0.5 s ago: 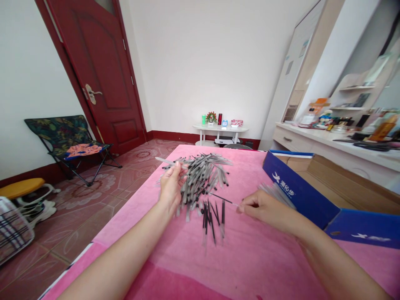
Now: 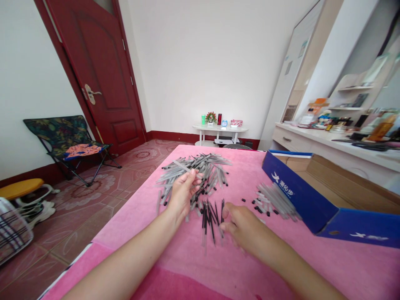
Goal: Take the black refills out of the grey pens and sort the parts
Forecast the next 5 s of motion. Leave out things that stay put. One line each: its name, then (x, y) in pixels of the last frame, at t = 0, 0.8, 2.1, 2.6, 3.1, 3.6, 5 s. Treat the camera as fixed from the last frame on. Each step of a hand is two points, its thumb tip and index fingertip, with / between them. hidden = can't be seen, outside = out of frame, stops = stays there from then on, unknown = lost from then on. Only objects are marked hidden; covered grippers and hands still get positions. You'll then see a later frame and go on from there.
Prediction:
grey pen barrel: (187, 170) (262, 183) hidden hidden hidden hidden hidden
grey pen barrel: hidden hidden hidden (213, 193) (228, 199) hidden hidden
left hand: (195, 172)/(199, 172) (227, 199)/(231, 210) (192, 205)/(199, 205) (215, 191)/(214, 191) (221, 198)/(219, 200) (196, 194)/(195, 190) (208, 194)/(214, 192)
right hand: (227, 222)/(225, 221) (259, 187)/(269, 197) (238, 201)/(234, 202) (222, 204)/(218, 197) (231, 201)/(229, 199) (251, 193)/(252, 190) (240, 192)/(235, 189)

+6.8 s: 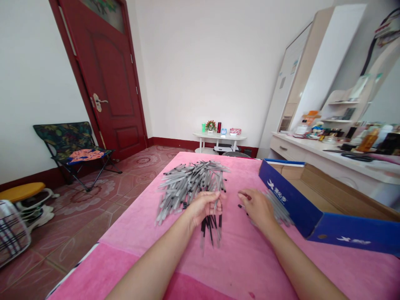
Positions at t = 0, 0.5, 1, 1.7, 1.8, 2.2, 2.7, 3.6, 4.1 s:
grey pen barrel: (217, 192) (220, 184) (210, 186) (209, 186) (209, 186) (209, 186) (209, 188) (203, 184) (201, 181)
black pen refill: hidden hidden hidden hidden hidden hidden hidden (216, 194) (219, 203)
left hand: (219, 193)/(224, 197) (216, 192)/(220, 186) (215, 190)/(217, 188) (213, 189)/(215, 188) (213, 189)/(215, 188) (214, 189)/(216, 188) (214, 190)/(216, 188) (209, 187)/(212, 187) (205, 184)/(207, 184)
right hand: (241, 195)/(239, 195) (237, 189)/(236, 190) (232, 191)/(228, 205) (227, 196)/(225, 202) (227, 196)/(226, 205) (226, 197)/(226, 205) (223, 200)/(227, 203) (231, 198)/(231, 205) (223, 212)/(233, 219)

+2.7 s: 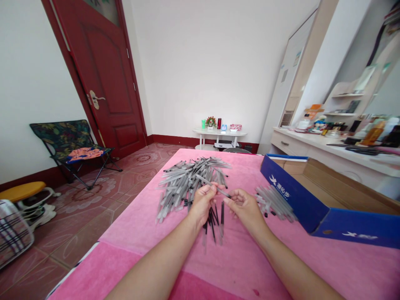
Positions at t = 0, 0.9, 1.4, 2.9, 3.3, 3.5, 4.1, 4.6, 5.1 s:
grey pen barrel: (211, 185) (204, 181) (202, 178) (273, 193) hidden hidden hidden hidden hidden
black pen refill: hidden (218, 191) (221, 200) hidden hidden hidden hidden hidden hidden
black pen refill: hidden hidden hidden hidden hidden hidden hidden (229, 201) (240, 224)
left hand: (216, 187)/(218, 185) (211, 185)/(214, 184) (207, 181)/(209, 181) (205, 181)/(207, 182) (208, 191)/(203, 190) (208, 199)/(201, 197) (199, 197)/(198, 198) (223, 203)/(221, 207) (222, 204)/(218, 209)
right hand: (226, 198)/(229, 200) (233, 195)/(234, 202) (226, 210)/(236, 216) (280, 198)/(280, 200) (272, 197)/(277, 198) (260, 197)/(265, 200) (243, 201)/(246, 205) (228, 193)/(231, 208) (230, 203)/(234, 214)

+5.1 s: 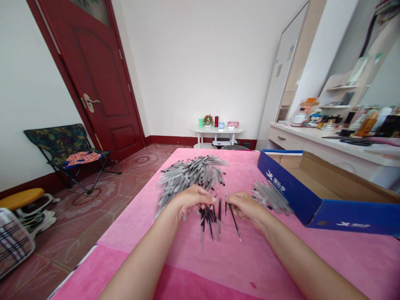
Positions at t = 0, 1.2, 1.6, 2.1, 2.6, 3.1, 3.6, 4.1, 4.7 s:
black pen refill: hidden hidden hidden (216, 183) (225, 201) (224, 215) stops
left hand: (217, 201)/(214, 206) (203, 186)/(203, 186) (211, 185)/(208, 184) (217, 180)/(217, 181) (204, 181)/(203, 181) (201, 186)/(200, 182) (191, 180)/(190, 180) (208, 180)/(211, 178) (209, 174)/(209, 168)
right hand: (226, 200)/(229, 210) (242, 187)/(245, 194) unknown

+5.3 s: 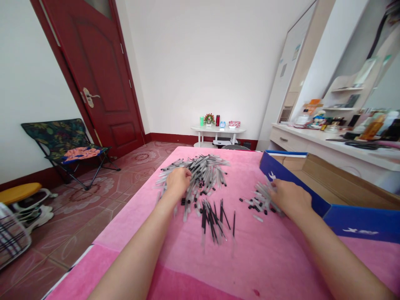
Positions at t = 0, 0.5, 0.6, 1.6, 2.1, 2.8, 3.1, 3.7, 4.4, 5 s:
grey pen barrel: hidden hidden hidden (221, 170) (210, 175) (230, 175) (233, 180) (222, 170) (215, 172) (215, 172)
left hand: (194, 178)/(195, 177) (207, 191)/(207, 186) (206, 191)/(206, 185) (226, 174)/(232, 176) (208, 172)/(210, 175) (230, 181)/(232, 186) (231, 187)/(232, 191) (225, 173)/(230, 171) (222, 177)/(225, 176) (225, 178)/(227, 178)
right hand: (268, 187)/(272, 183) (259, 190)/(261, 189) (257, 191)/(258, 189) (228, 189)/(223, 199) (229, 199)/(231, 206) (252, 190)/(251, 190) (245, 176)/(241, 177) (238, 180)/(233, 190) (231, 186)/(234, 191) (229, 188)/(233, 193)

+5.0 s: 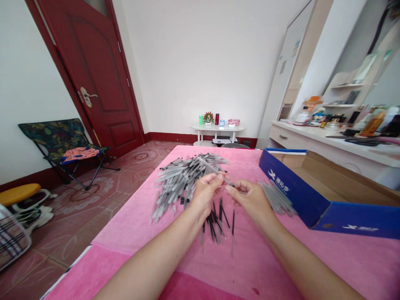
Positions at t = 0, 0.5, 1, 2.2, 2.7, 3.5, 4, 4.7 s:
grey pen barrel: (214, 170) (214, 169) (213, 170) (199, 169) (194, 169) (227, 183) (271, 187) hidden
black pen refill: hidden hidden hidden (218, 177) (221, 196) hidden hidden hidden
left hand: (223, 176)/(226, 176) (223, 176)/(226, 177) (221, 175)/(224, 176) (206, 166)/(203, 174) (203, 164)/(199, 173) (232, 187)/(226, 196) (225, 181)/(223, 189) (215, 173)/(219, 182)
right hand: (228, 186)/(232, 191) (230, 184)/(231, 193) (230, 184)/(228, 195) (236, 186)/(234, 188) (229, 207)/(236, 214) (228, 197)/(233, 206) (277, 191)/(280, 191) (267, 169)/(255, 184)

